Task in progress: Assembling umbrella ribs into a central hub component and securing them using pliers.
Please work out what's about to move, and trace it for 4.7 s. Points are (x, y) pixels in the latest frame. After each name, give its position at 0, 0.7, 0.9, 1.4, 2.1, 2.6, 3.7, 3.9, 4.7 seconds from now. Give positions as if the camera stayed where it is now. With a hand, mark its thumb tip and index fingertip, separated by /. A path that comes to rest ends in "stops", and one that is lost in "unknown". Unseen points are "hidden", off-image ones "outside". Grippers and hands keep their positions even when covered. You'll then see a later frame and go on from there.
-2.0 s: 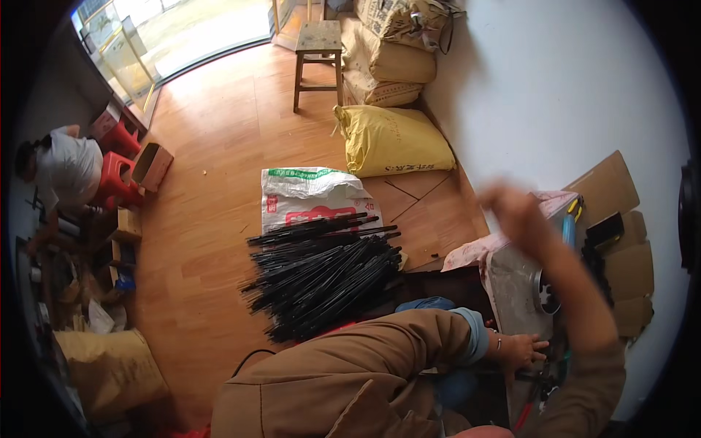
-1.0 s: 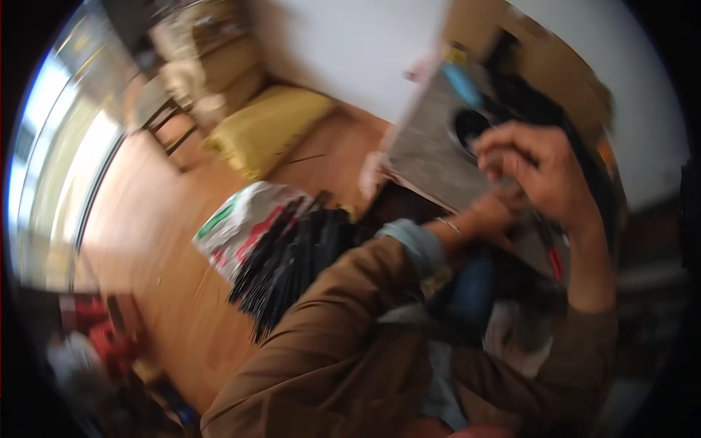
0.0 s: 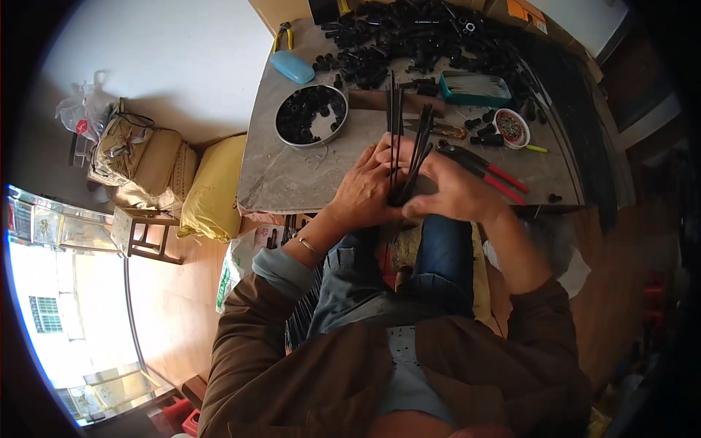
single black umbrella rib: hidden hidden hidden hidden hidden (599, 68) (457, 136) (441, 165) (402, 173)
left hand: (406, 213)/(412, 167) (416, 219)/(414, 162) (411, 201)/(403, 134) (398, 109)/(409, 101) (391, 117)/(401, 110) (408, 128)/(416, 119) (402, 123)/(406, 109) (415, 123)/(427, 109) (416, 118)/(429, 117)
right hand: (402, 214)/(382, 148) (393, 156)/(383, 148) (399, 155)/(389, 148) (519, 96)/(515, 89) (591, 106)/(591, 110) (597, 84)/(593, 79) (446, 135)/(425, 152) (421, 195)/(411, 201) (399, 147)/(399, 144)

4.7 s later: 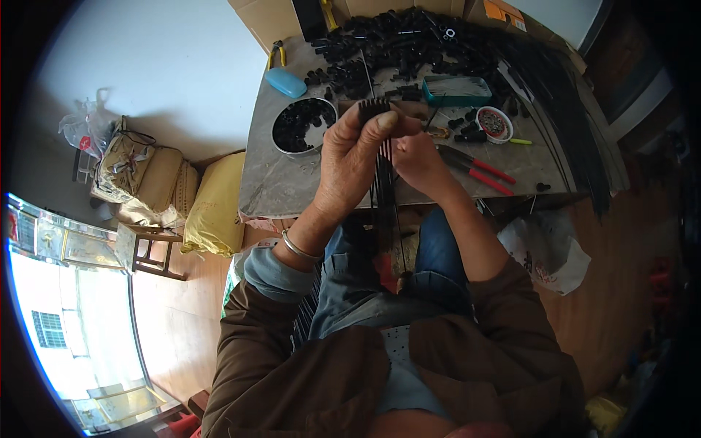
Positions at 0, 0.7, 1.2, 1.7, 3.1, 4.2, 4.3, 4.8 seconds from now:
bundle of black umbrella ribs: (383, 181) (373, 176) (378, 178) (378, 176) (406, 173) (397, 180) (397, 178) (385, 185)
single black umbrella rib: (389, 175) (396, 181) (407, 169) (405, 178) hidden hidden hidden hidden
left hand: (389, 117)/(402, 116) (376, 113)/(392, 107) (385, 122)/(398, 110) (376, 124)/(390, 113) (403, 209)/(411, 180) (405, 214)/(410, 167) (407, 217)/(409, 169) (404, 140)/(404, 104)
right hand: (385, 151)/(385, 148) (391, 184)/(391, 174) (415, 130)/(430, 126) (413, 138)/(426, 121) (370, 108)/(362, 85) (393, 160)/(380, 149) (393, 154)/(380, 143) (383, 153)/(379, 140)

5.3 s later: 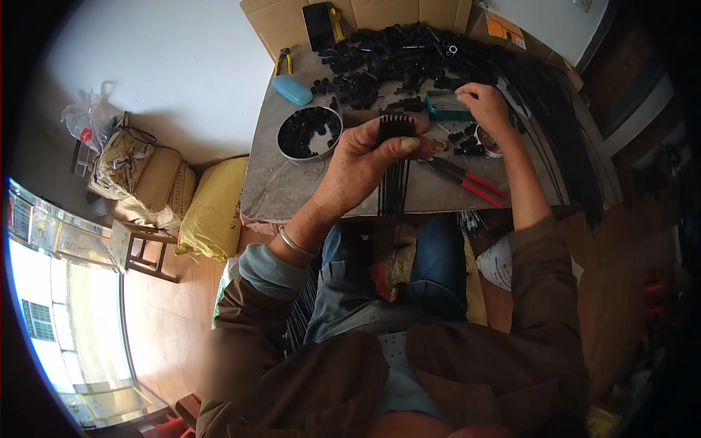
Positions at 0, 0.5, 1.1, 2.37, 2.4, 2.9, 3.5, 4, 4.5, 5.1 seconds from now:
thin metal wire: hidden (457, 86) (431, 127) (428, 130) (428, 130) (427, 131) (416, 126) (411, 127) (408, 127) hidden
left hand: (410, 143)/(422, 124) (409, 142)/(420, 123) (409, 140)/(419, 122) (413, 145)/(426, 129) (413, 145)/(426, 129) (420, 152)/(433, 137) (421, 166)/(428, 141) (419, 172)/(425, 134) (420, 172)/(423, 147) (413, 220)/(416, 160)
right hand: (457, 97)/(454, 95) (458, 82)/(462, 84) (452, 136)/(452, 125) (444, 132)/(442, 126) (445, 131)/(442, 125) (444, 131)/(440, 122) (424, 140)/(427, 122) (415, 138)/(425, 128) (409, 143)/(425, 123) (373, 129)/(381, 118)

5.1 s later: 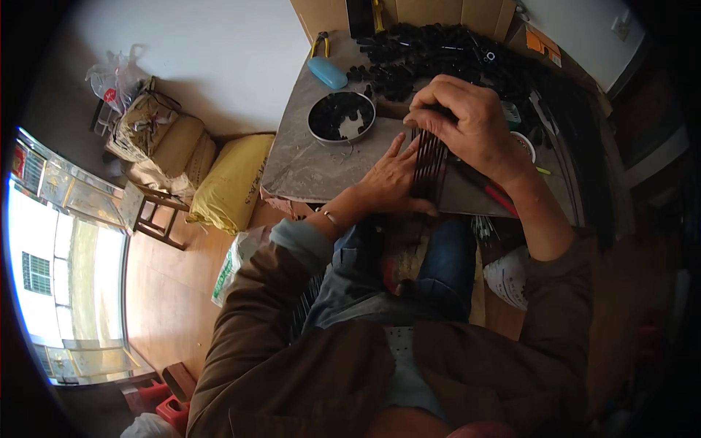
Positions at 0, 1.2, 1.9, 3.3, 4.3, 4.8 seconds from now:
bundle of black umbrella ribs: (427, 175) (435, 181) (437, 186) hidden (433, 189) (432, 185)
thin metal wire: hidden hidden (456, 88) (443, 111) (433, 106) (451, 87)
left hand: (433, 216)/(445, 158) (429, 219)/(426, 157) (426, 219)/(426, 158) unknown
right hand: (412, 119)/(421, 110) (490, 86)/(492, 84) (465, 89)/(461, 85) (458, 114)/(453, 110) (447, 107)/(443, 103) (455, 86)/(454, 80)

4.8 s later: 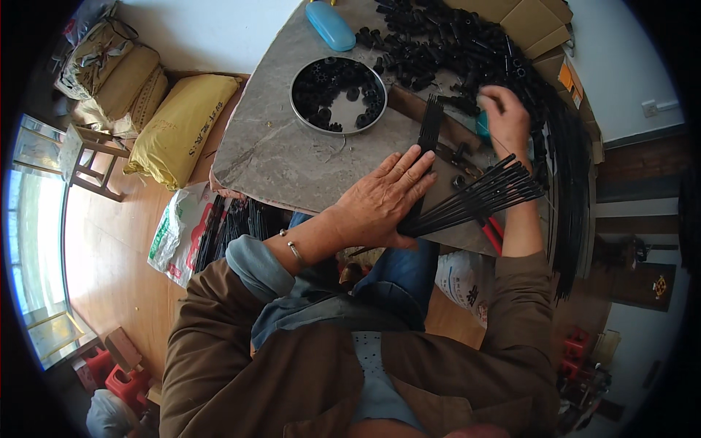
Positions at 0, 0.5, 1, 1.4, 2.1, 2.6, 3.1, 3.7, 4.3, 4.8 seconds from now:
bundle of black umbrella ribs: (432, 210) (425, 223) hidden hidden (424, 226) hidden hidden (423, 221) (344, 195) (346, 314)
thin metal wire: (512, 157) (482, 187) hidden hidden (489, 200) hidden hidden (467, 184) hidden hidden
thin metal wire: (480, 95) (518, 129) (450, 113) (447, 111) (446, 111) (442, 108) (436, 105) hidden hidden hidden
right hand: (485, 97)/(486, 90) (522, 130)/(525, 129) (467, 121)/(461, 117) (464, 118)/(457, 113) (465, 119)/(458, 113) (458, 111)/(452, 108) (453, 107)/(450, 97) (443, 140)/(426, 124) (379, 289)/(368, 287) (383, 321)/(375, 310)

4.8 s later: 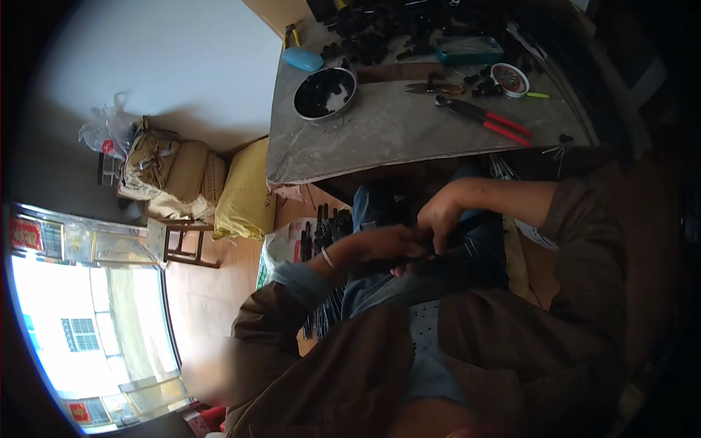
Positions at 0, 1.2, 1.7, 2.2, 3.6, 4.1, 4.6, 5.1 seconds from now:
bundle of black umbrella ribs: (407, 258) (424, 184) (463, 206) (440, 244) (442, 215) (448, 200) (455, 207) (440, 216)
thin metal wire: hidden hidden hidden (444, 170) (448, 167) (444, 164) (440, 160) (436, 156)
black plastic umbrella hub: hidden hidden hidden hidden hidden hidden (398, 49) (392, 156)
left hand: (423, 252)/(417, 262) (423, 204)/(430, 200) (458, 179)/(485, 187) (443, 181)/(446, 175) (429, 165)/(439, 155) (420, 32)/(408, 29) (407, 65)/(398, 55) (407, 164)/(413, 163)
right hand: (442, 254)/(438, 250) (427, 271)/(424, 269) (526, 102)/(458, 80) (459, 170)/(458, 168) (432, 204)/(419, 205) (445, 187)/(430, 185) (451, 188)/(434, 188) (436, 187)/(425, 184)

